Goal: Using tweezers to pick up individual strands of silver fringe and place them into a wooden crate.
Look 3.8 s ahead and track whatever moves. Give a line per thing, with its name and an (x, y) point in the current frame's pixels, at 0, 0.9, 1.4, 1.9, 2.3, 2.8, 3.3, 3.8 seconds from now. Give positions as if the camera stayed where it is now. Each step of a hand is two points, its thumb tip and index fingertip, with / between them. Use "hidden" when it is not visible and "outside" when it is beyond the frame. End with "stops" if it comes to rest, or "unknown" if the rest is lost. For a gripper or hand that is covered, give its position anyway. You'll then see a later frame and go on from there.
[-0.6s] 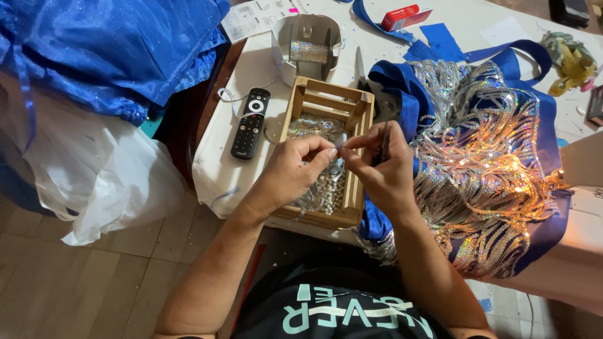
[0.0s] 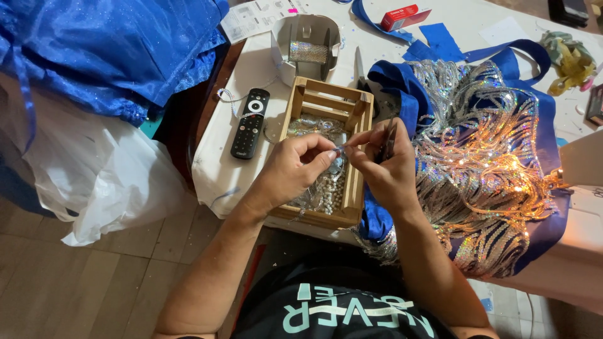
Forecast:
small metal tweezers: (389, 144) (379, 156) (384, 157) (424, 171) (506, 276) (394, 152) (389, 146) (399, 148)
right hand: (349, 149)/(371, 142) (342, 153)/(356, 144) (351, 152)/(369, 145) (380, 165)/(414, 154) (446, 329)/(472, 279) (353, 156)/(371, 140) (350, 151)/(368, 142) (360, 145)/(380, 136)

